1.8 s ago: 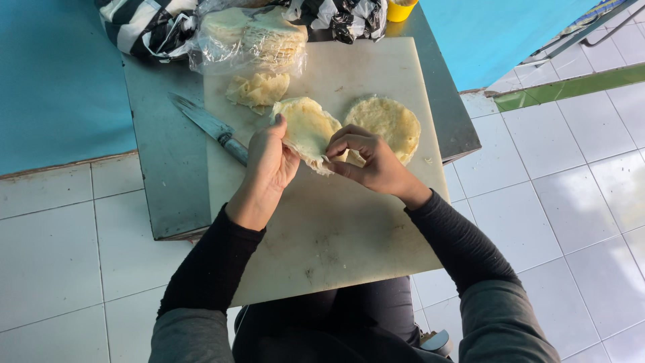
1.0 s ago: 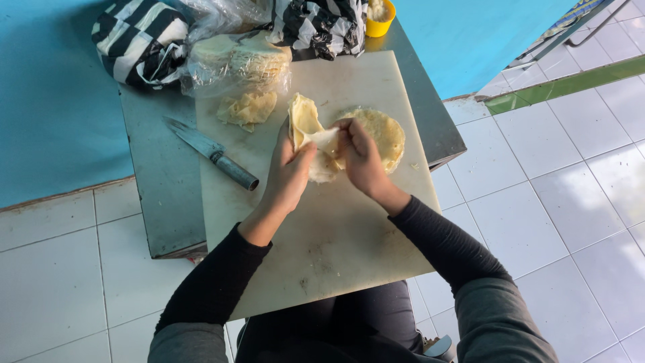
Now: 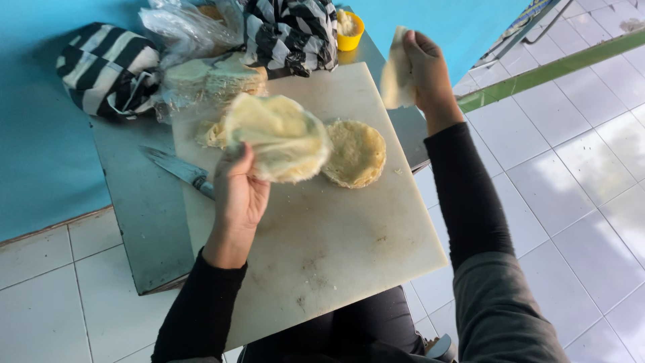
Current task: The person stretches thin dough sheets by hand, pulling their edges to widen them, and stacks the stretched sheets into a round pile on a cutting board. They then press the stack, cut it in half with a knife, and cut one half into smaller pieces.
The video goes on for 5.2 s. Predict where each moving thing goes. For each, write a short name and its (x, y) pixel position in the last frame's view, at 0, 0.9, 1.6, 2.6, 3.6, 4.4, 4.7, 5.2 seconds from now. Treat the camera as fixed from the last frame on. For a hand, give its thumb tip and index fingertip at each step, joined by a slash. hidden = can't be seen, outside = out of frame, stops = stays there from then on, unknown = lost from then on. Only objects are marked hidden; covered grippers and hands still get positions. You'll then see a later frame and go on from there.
stack of thin dough sheets: (277, 138) (239, 206) (219, 186) (226, 197) (231, 178) (245, 179) (245, 180) (254, 186)
thin round dough sheet: (397, 73) (354, 217) (305, 198) (305, 198) hidden hidden hidden hidden
thin round dough sheet: hidden hidden hidden (245, 154) (317, 192) (322, 204) stops
left hand: (244, 143)/(253, 129) (208, 219)/(214, 192) (186, 184)/(196, 159) (195, 190)/(205, 176) (203, 180)/(208, 162) (219, 178)/(223, 160) (217, 181)/(223, 163) (227, 180)/(242, 166)
right hand: (409, 30)/(394, 42) (362, 249)/(360, 242) (281, 245)/(278, 203) (287, 126)/(277, 127) (338, 208)/(322, 199) (308, 179)/(312, 145) (309, 193)/(308, 152) (276, 224)/(273, 217)

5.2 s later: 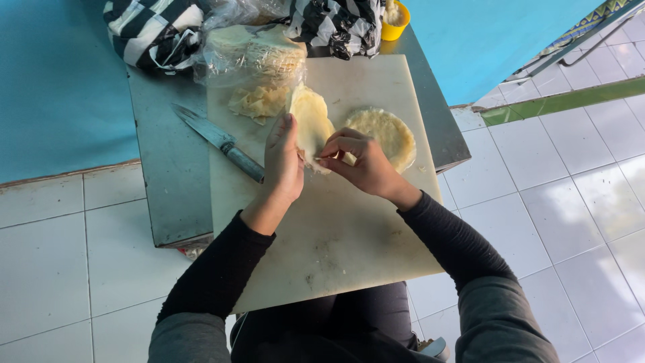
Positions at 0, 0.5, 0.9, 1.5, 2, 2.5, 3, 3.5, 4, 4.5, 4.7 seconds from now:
stack of thin dough sheets: (311, 125) (316, 118) (333, 116) (305, 122) (302, 107) (293, 106) (294, 108) (302, 110) stops
thin round dough sheet: hidden hidden hidden (305, 102) (415, 75) (380, 139) (379, 141) (381, 141) (380, 142) (384, 138) (392, 135)
left hand: (289, 115)/(302, 107) (329, 158)/(315, 100) (336, 150)/(319, 101) (299, 119)/(307, 110) (275, 115)/(283, 99) (267, 114)/(273, 96) (270, 115)/(275, 97) (277, 116)/(286, 100) (282, 116)/(289, 100) stops
right hand: (326, 163)/(325, 155) (332, 160)/(331, 146) (348, 145)/(347, 144) (310, 109)/(319, 112) (440, 40)/(429, 48) (369, 159)/(365, 152) (372, 147)/(375, 142) (376, 152)/(373, 146) (378, 124)/(379, 113) (381, 117)/(383, 100) (357, 154)/(359, 118)

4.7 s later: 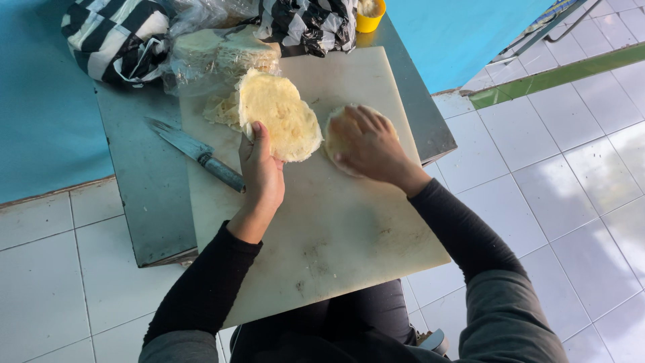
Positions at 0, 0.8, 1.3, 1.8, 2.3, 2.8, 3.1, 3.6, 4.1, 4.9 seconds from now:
stack of thin dough sheets: (278, 116) (291, 117) (297, 119) (281, 114) (311, 129) (270, 111) (268, 112) (293, 124) (294, 141) (310, 123)
thin round dough sheet: hidden hidden hidden hidden (348, 80) (355, 136) (361, 138) (371, 137) stops
left hand: (255, 124)/(264, 106) (317, 143)/(303, 113) (314, 141)/(303, 120) (297, 134)/(295, 124) (295, 133)/(301, 121) (261, 121)/(260, 104) (261, 121)/(258, 104) (280, 126)/(287, 115) (277, 118)/(282, 118) (297, 132)/(298, 132)
right hand: (337, 154)/(336, 117) (319, 139)/(315, 135) (314, 132)/(310, 129) (293, 121)/(295, 117) (368, 33)/(363, 51) (349, 152)/(350, 146) (363, 163)/(356, 155) (331, 167)/(332, 140) (295, 173)/(294, 131) (318, 144)/(320, 131)

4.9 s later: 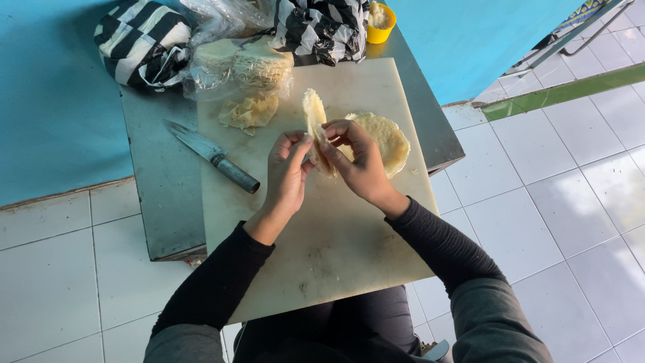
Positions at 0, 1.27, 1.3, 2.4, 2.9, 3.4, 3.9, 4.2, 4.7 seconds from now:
stack of thin dough sheets: (317, 129) (306, 138) (306, 138) (277, 116) (280, 120) (279, 120) (282, 122) stops
thin round dough sheet: hidden (317, 127) (316, 125) (368, 140) (371, 144) (372, 143) (365, 143) (366, 144) (374, 142)
left hand: (305, 138)/(306, 137) (301, 137)/(304, 122) (300, 136)/(303, 122) (259, 128)/(261, 109) (265, 129)/(266, 112) (267, 129)/(267, 109) (270, 130)/(270, 112) (269, 130)/(271, 111) (272, 131)/(276, 114)
right hand: (325, 149)/(327, 137) (304, 114)/(312, 106) (305, 109)/(313, 103) (350, 154)/(355, 149) (408, 111)/(404, 111) (394, 130)/(400, 123) (362, 167)/(369, 148) (359, 151)/(364, 149) (378, 124)/(377, 108)

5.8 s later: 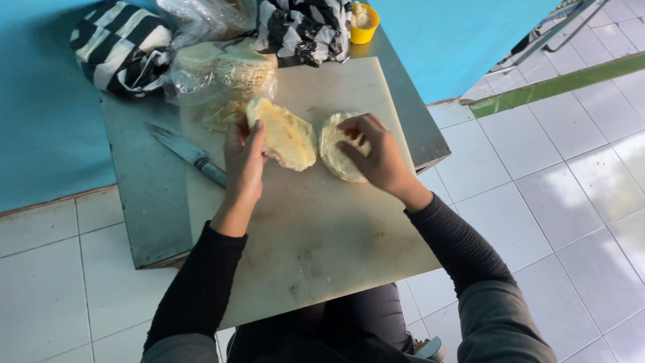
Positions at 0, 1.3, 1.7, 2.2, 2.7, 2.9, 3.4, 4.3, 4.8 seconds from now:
stack of thin dough sheets: (281, 134) (301, 136) (293, 137) (297, 144) (288, 142) (288, 141) (296, 152) (299, 143) (284, 140)
thin round dough sheet: hidden hidden hidden (326, 144) (329, 131) (327, 131) (325, 123) (324, 130) (320, 138)
left hand: (258, 122)/(256, 112) (300, 150)/(299, 146) (294, 142)/(287, 135) (294, 148)/(293, 141) (266, 140)/(272, 131) (274, 145)/(278, 135) (281, 138)/(294, 133) (295, 146)/(301, 129) (276, 136)/(286, 122)
right hand: (341, 148)/(343, 130) (315, 133)/(313, 134) (307, 143)/(304, 146) (335, 119)/(323, 115) (334, 103)/(325, 103) (333, 103)/(319, 106) (323, 120)/(329, 115) (310, 144)/(324, 114) (330, 115)/(325, 109)

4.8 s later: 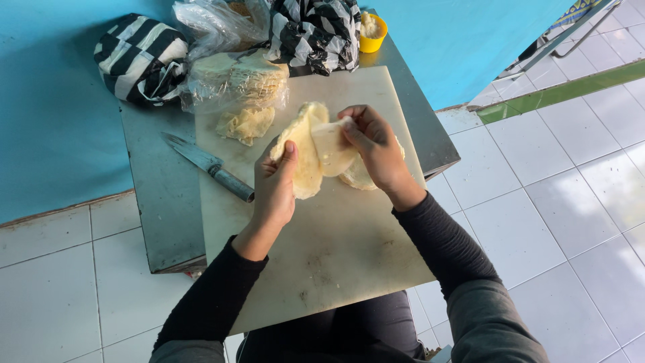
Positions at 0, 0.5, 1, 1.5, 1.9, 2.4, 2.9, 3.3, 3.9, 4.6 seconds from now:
stack of thin dough sheets: (301, 149) (301, 147) (271, 138) (272, 139) (278, 147) (270, 144) (270, 144) (270, 144) (270, 144) (265, 142)
thin round dough sheet: (335, 147) (350, 130) (372, 90) (363, 148) (364, 148) (382, 125) (371, 128) (370, 147) stops
left hand: (293, 145)/(302, 131) (279, 143)/(294, 130) (243, 134)/(253, 119) (248, 136)/(256, 121) (267, 133)/(245, 113) (368, 109)/(363, 102) (352, 142)/(359, 142) (345, 169)/(352, 169) (265, 147)/(261, 134) (255, 139)/(250, 140)
right hand: (344, 125)/(339, 118) (370, 112)/(359, 106) (391, 90)/(388, 86) (376, 170)/(364, 163) (373, 172)/(371, 152) (404, 105)/(403, 96) (402, 146)/(394, 142) (405, 173)/(388, 169) (354, 174)/(346, 165) (273, 155)/(272, 140)

